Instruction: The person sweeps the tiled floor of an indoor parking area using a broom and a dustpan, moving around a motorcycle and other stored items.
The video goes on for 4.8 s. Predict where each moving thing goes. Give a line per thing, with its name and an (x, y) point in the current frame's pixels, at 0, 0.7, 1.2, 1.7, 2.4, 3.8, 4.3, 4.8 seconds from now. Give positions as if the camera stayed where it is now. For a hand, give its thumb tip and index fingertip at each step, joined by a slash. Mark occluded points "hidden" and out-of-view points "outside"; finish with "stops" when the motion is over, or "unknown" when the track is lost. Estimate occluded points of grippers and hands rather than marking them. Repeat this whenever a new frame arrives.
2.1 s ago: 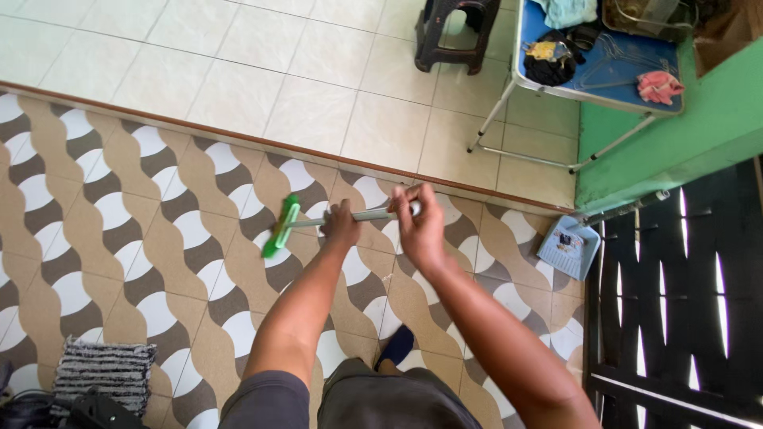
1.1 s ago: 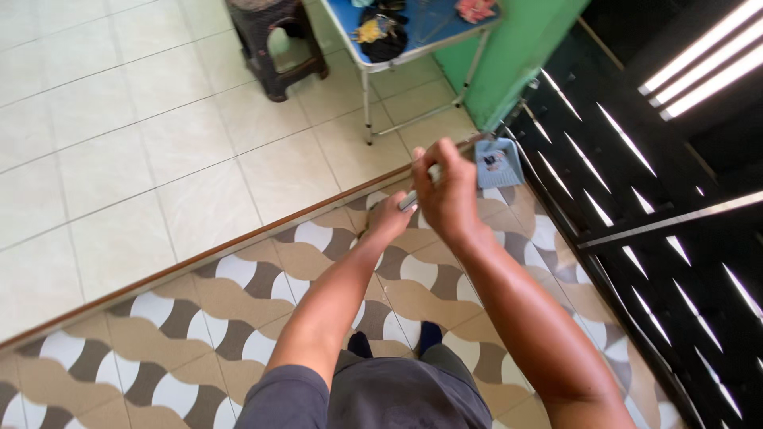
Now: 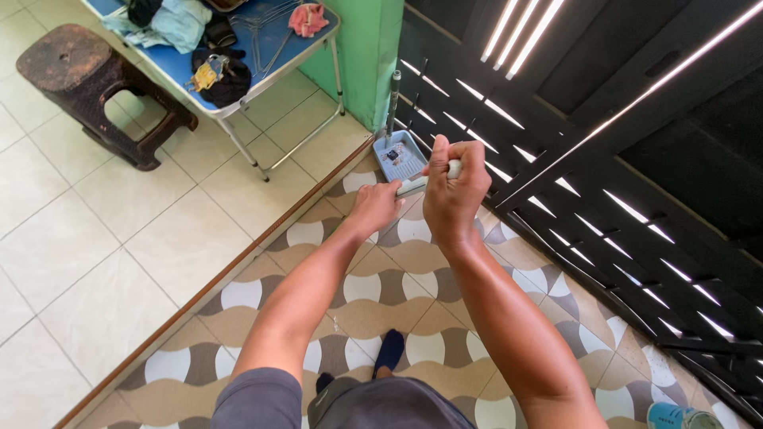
green broom with long silver handle: (408, 187) (405, 202) (337, 256) (265, 384) (337, 373) (462, 227) (503, 194) (501, 178)
left hand: (399, 206)/(396, 194) (400, 215)/(403, 203) (339, 258)/(341, 252) (272, 359)/(272, 354) (355, 340)/(337, 333) (442, 231)/(436, 222) (482, 210)/(483, 198) (492, 194)/(492, 182)
right hand: (435, 149)/(443, 165) (434, 132)/(445, 152) (338, 217)/(356, 233) (258, 391)/(283, 392) (330, 375)/(357, 357) (539, 180)/(542, 197) (585, 105)/(586, 131) (534, 153)/(548, 161)

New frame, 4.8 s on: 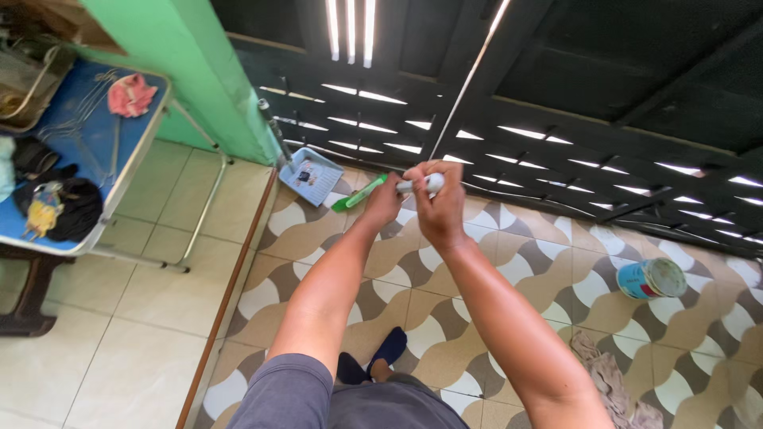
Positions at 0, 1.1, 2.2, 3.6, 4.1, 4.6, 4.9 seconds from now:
green broom with long silver handle: (402, 187) (412, 161) (414, 154) (388, 110) (406, 139) (432, 235) (413, 286)
light blue dustpan with handle: (310, 175) (310, 175) (310, 175) (305, 167) (309, 169) (305, 211) (301, 255)
left hand: (405, 193)/(399, 182) (412, 187)/(419, 179) (394, 173)/(392, 159) (270, 100)/(273, 98) (275, 118)/(277, 118) (259, 190)/(253, 186) (246, 249)/(248, 247)
right hand: (414, 170)/(430, 171) (434, 109)/(437, 123) (324, 115)/(312, 90) (370, 153)/(372, 152) (381, 169)/(380, 170) (412, 215)/(415, 220) (400, 255)/(405, 257)

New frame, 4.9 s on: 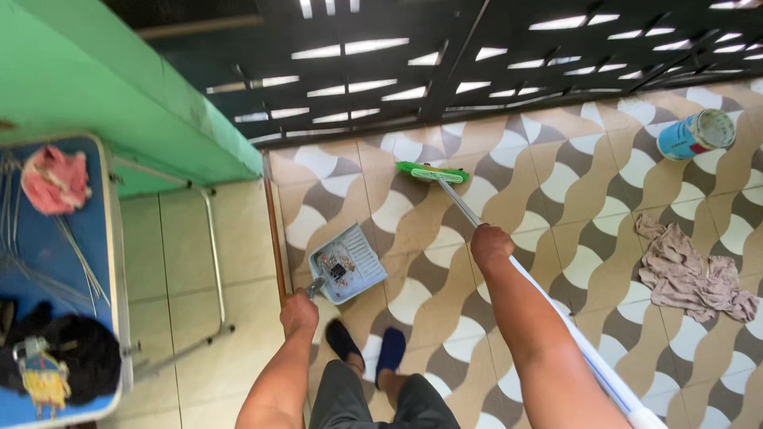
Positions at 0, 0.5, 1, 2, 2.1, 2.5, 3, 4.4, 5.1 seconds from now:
green broom with long silver handle: (515, 265) (511, 314) (542, 336) (537, 361) (524, 372) (537, 378) outside (484, 423) (494, 422)
light blue dustpan with handle: (346, 265) (358, 319) (372, 323) (368, 346) (368, 352) (367, 365) (363, 383) (347, 425) outside
left hand: (306, 300)/(305, 295) (329, 369)/(329, 366) (355, 373)/(353, 370) (363, 410)/(363, 409) (361, 416)/(361, 416) outside outside outside outside
right hand: (484, 235)/(487, 233) (481, 298)/(483, 298) (498, 338)/(497, 334) (492, 348)/(498, 344) (487, 360)/(487, 355) (508, 374)/(506, 363) (499, 423)/(496, 418) (441, 415)/(448, 408) outside/(464, 425)

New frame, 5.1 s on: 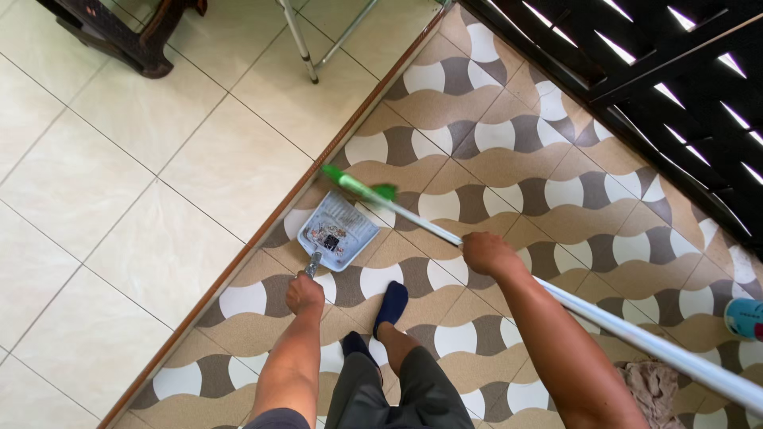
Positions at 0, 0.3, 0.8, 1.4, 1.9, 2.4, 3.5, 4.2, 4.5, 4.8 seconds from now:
green broom with long silver handle: (501, 260) (487, 257) (460, 305) (456, 303) (428, 268) (410, 255) (500, 221) (645, 265) (631, 286) (652, 275)
light blue dustpan with handle: (336, 231) (321, 252) (304, 278) (308, 279) (291, 299) (297, 335) (343, 345) (420, 265) (438, 256) (436, 253)
left hand: (310, 283)/(306, 283) (298, 307)/(293, 307) (281, 330)/(277, 330) (273, 353)/(264, 345) (277, 377)/(267, 373) (312, 397)/(304, 398) (347, 402)/(341, 406) (394, 309)/(389, 308) (410, 290)/(403, 291) (412, 285)/(404, 286)
right hand: (468, 244)/(467, 249) (463, 248)/(464, 245) (422, 292)/(422, 291) (429, 291)/(427, 286) (401, 272)/(402, 266) (393, 268)/(392, 263) (481, 231)/(469, 227) (629, 259)/(617, 243) (594, 268)/(593, 264) (625, 265)/(608, 259)

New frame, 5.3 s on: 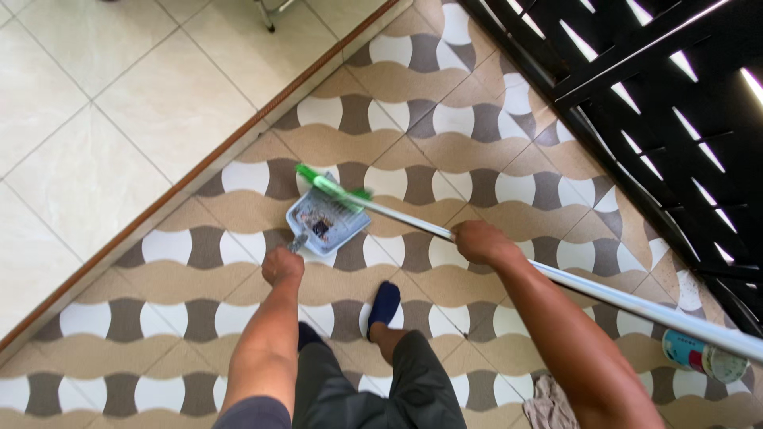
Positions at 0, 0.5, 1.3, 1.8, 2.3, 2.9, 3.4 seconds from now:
green broom with long silver handle: (495, 250) (514, 242) (557, 182) (556, 149) (561, 83) outside outside
light blue dustpan with handle: (327, 218) (345, 210) (386, 152) (391, 104) (402, 60) outside outside
left hand: (293, 256)/(287, 257) (314, 251)/(308, 251) (362, 174)/(353, 175) (366, 132)/(356, 131) (379, 77)/(367, 81) outside outside
right hand: (460, 237)/(455, 238) (480, 229)/(474, 226) (533, 167)/(532, 175) (522, 126)/(518, 132) (543, 64)/(542, 68) outside outside

